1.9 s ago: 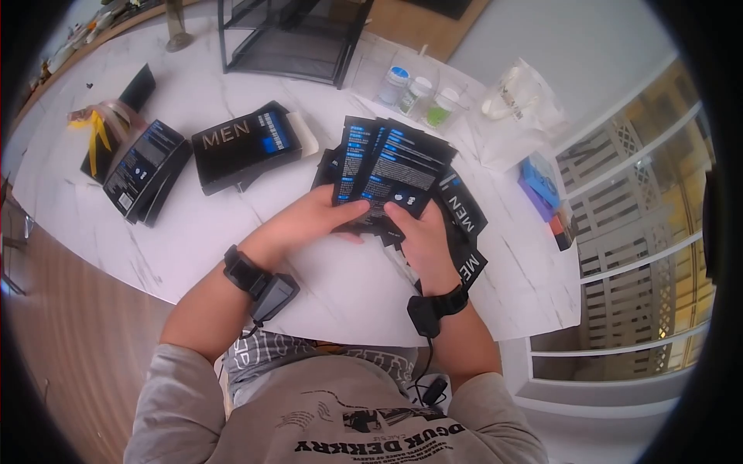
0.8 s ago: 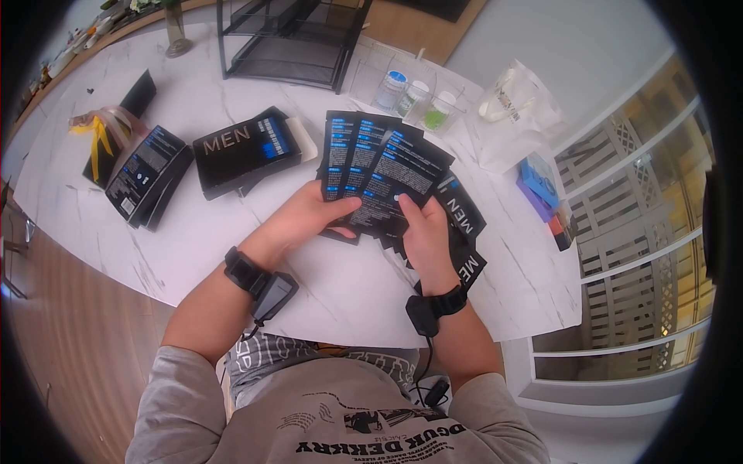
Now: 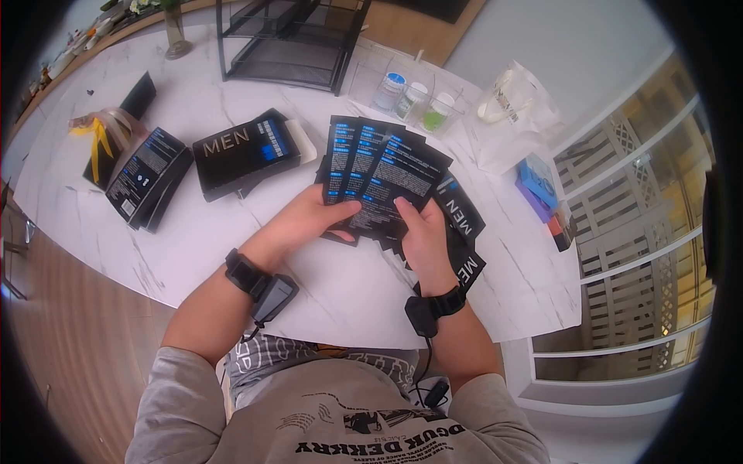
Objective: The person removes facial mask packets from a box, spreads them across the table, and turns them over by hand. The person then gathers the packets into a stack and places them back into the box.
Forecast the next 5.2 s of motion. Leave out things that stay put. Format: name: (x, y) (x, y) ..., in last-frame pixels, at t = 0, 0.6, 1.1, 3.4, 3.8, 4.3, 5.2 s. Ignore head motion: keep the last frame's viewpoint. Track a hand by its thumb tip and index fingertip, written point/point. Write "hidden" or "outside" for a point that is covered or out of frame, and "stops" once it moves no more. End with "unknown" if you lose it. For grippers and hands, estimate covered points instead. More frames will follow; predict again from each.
bunch of black facial mask packets: (384, 177) (385, 179) (384, 178) (383, 179) (383, 179) (382, 177) (376, 218)
left hand: (358, 205)/(366, 198) (358, 206)/(366, 199) (358, 206)/(366, 200) (359, 208)/(367, 202) (360, 208)/(367, 202) (360, 207)/(368, 200) (350, 220)/(363, 197)
right hand: (401, 198)/(396, 184) (400, 198)/(395, 183) (400, 198)/(395, 183) (399, 200)/(396, 184) (400, 198)/(396, 183) (402, 194)/(399, 178) (389, 223)/(394, 207)

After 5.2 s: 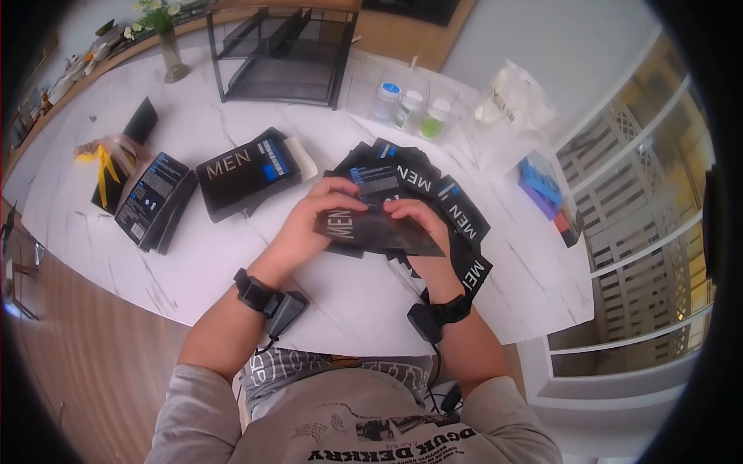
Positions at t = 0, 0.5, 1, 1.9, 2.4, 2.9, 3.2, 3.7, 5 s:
bunch of black facial mask packets: (377, 230) (374, 201) (369, 212) (370, 213) (368, 197) (373, 178) (376, 178) (382, 190) (380, 180)
left hand: (353, 233)/(363, 211) (352, 224)/(361, 204) (340, 190)/(360, 206) (314, 171)/(357, 203) (342, 191)/(362, 209) (376, 254)/(385, 213) (383, 274)/(387, 197) (355, 210)/(367, 206) (353, 222)/(361, 206)
right hand: (391, 234)/(395, 218) (392, 223)/(401, 195) (401, 216)/(390, 208) (405, 218)/(394, 211) (391, 217)/(393, 196) (368, 233)/(381, 199) (383, 222)/(383, 203) (400, 212)/(391, 200) (410, 206)/(405, 191)

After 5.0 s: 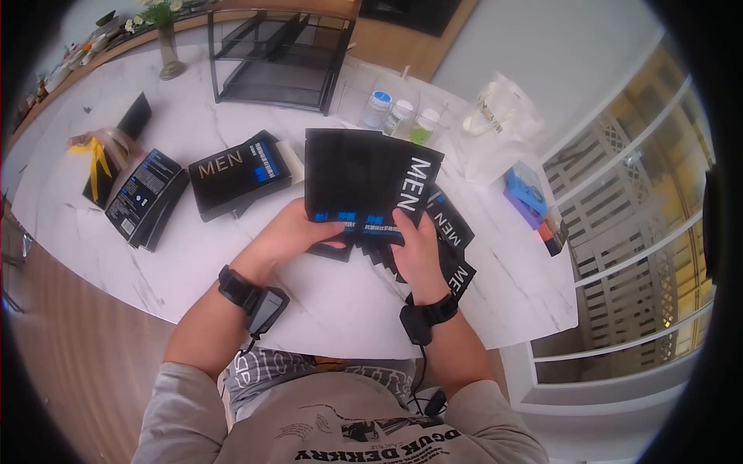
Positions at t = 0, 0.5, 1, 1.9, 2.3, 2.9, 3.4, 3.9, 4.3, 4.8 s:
bunch of black facial mask packets: (369, 186) (370, 186) (370, 186) (368, 188) (367, 189) (368, 189) (368, 189) (368, 190) (369, 187) (364, 226)

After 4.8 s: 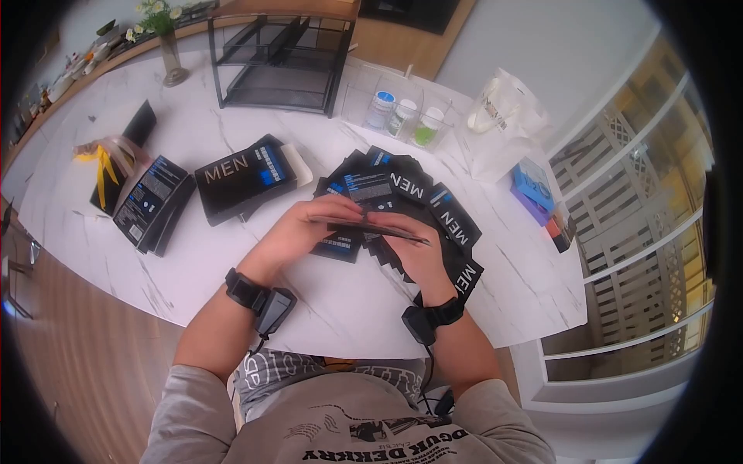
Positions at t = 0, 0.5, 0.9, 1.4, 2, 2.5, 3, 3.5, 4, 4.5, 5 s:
bunch of black facial mask packets: (369, 227) (367, 197) (371, 202) (360, 213) (373, 208) (364, 214) (362, 218) (393, 189) (412, 185) (418, 190) hidden
black MEN mask box with flap: (245, 177) (245, 177) (245, 177) (245, 177) (245, 177) (245, 177) (245, 177) (254, 167) (300, 176) (358, 199) (362, 198)
left hand: (342, 233)/(358, 220) (344, 216)/(328, 160) (346, 220)/(347, 188) (343, 221)/(344, 193) (351, 228)/(353, 195) (346, 227)/(350, 200) (339, 230)/(346, 199) (247, 214)/(245, 152) (271, 224)/(298, 145) (334, 243)/(358, 173) (335, 240)/(357, 173)
right hand: (383, 233)/(375, 218) (387, 218)/(390, 196) (384, 222)/(392, 205) (377, 224)/(379, 212) (379, 224)/(381, 210) (377, 227)/(377, 214) (380, 232)/(380, 224) (407, 212)/(402, 210) (425, 204)/(419, 202) (405, 213)/(400, 213) (411, 212)/(409, 200)

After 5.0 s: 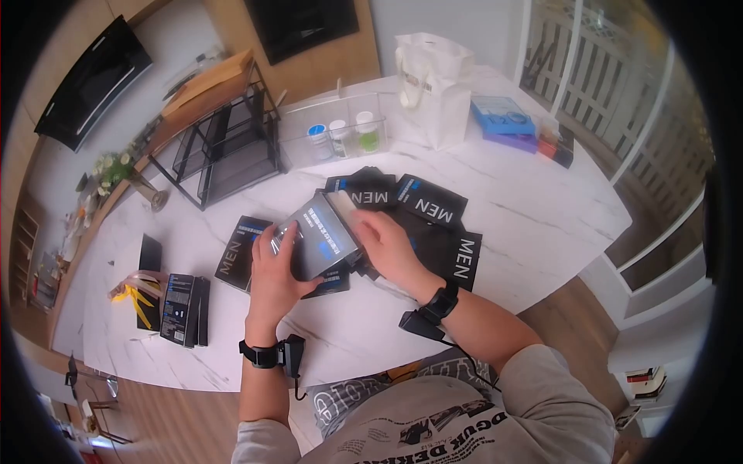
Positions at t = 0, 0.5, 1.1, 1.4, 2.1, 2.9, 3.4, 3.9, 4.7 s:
black MEN mask box with flap: (317, 237) (316, 242) (316, 247) (313, 247) (276, 240) (303, 253) (247, 248) (239, 256) (239, 256)
black facial mask packet: hidden hidden hidden hidden (330, 228) (342, 217) (344, 230) (347, 228) (339, 239)
pair of black facial mask packets: (332, 282) (332, 282) (332, 282) (332, 282) (332, 282) (332, 282) (332, 282) (318, 258) (343, 268)
left hand: (313, 281)/(293, 223) (313, 287)/(287, 228) (318, 290)/(295, 233) (317, 290)/(293, 233) (276, 284)/(254, 231) (303, 296)/(280, 237) (248, 280)/(227, 240) (336, 287)/(326, 259) (304, 256)/(304, 246)
right hand: (360, 228)/(354, 218) (365, 216)/(355, 204) (338, 256)/(336, 212) (335, 265)/(335, 215) (343, 247)/(338, 227) (346, 250)/(334, 230) (367, 220)/(361, 217) (373, 222)/(377, 204) (356, 241)/(352, 217)

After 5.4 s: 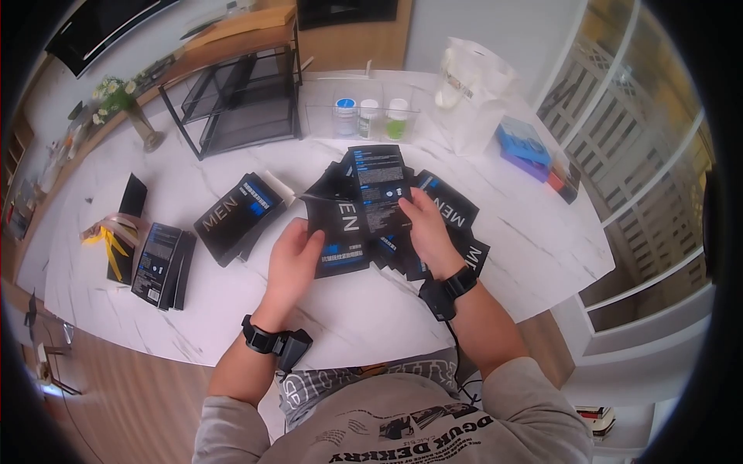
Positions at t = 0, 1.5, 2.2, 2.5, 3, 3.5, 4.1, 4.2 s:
black facial mask packet: (381, 189) (341, 200) (369, 201) (376, 195) (373, 196) (366, 201) (383, 198) (382, 199)
pair of black facial mask packets: (338, 235) (310, 207) (314, 206) (315, 198) (310, 195) (306, 194) (313, 193) (315, 195)
left hand: (319, 232)/(322, 234) (321, 228)/(338, 217) (317, 227)/(324, 218) (333, 243)/(336, 231) (328, 238)/(330, 225) (324, 233)/(328, 222) (328, 237)/(330, 226) (328, 238)/(331, 228)
right hand: (401, 199)/(394, 192) (351, 248)/(342, 223) (373, 219)/(371, 211) (383, 209)/(379, 202) (384, 213)/(373, 204) (374, 220)/(365, 211) (382, 216)/(377, 209) (381, 217)/(376, 209)

